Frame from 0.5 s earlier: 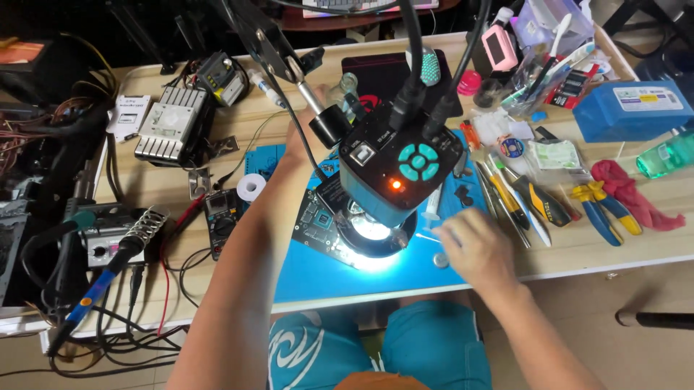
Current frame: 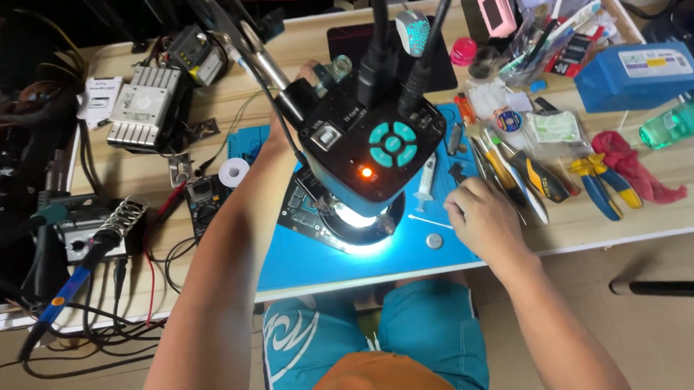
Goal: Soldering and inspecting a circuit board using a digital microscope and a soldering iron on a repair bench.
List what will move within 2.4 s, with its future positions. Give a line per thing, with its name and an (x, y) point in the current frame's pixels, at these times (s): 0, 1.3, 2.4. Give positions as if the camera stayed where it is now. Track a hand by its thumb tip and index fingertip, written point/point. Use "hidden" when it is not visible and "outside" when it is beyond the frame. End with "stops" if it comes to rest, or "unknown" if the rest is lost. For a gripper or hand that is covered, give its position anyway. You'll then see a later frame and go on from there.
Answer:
left hand: (335, 167)/(333, 147) (368, 103)/(365, 85) (344, 94)/(347, 80)
right hand: (451, 203)/(452, 207) (426, 104)/(418, 110) (402, 106)/(401, 98)

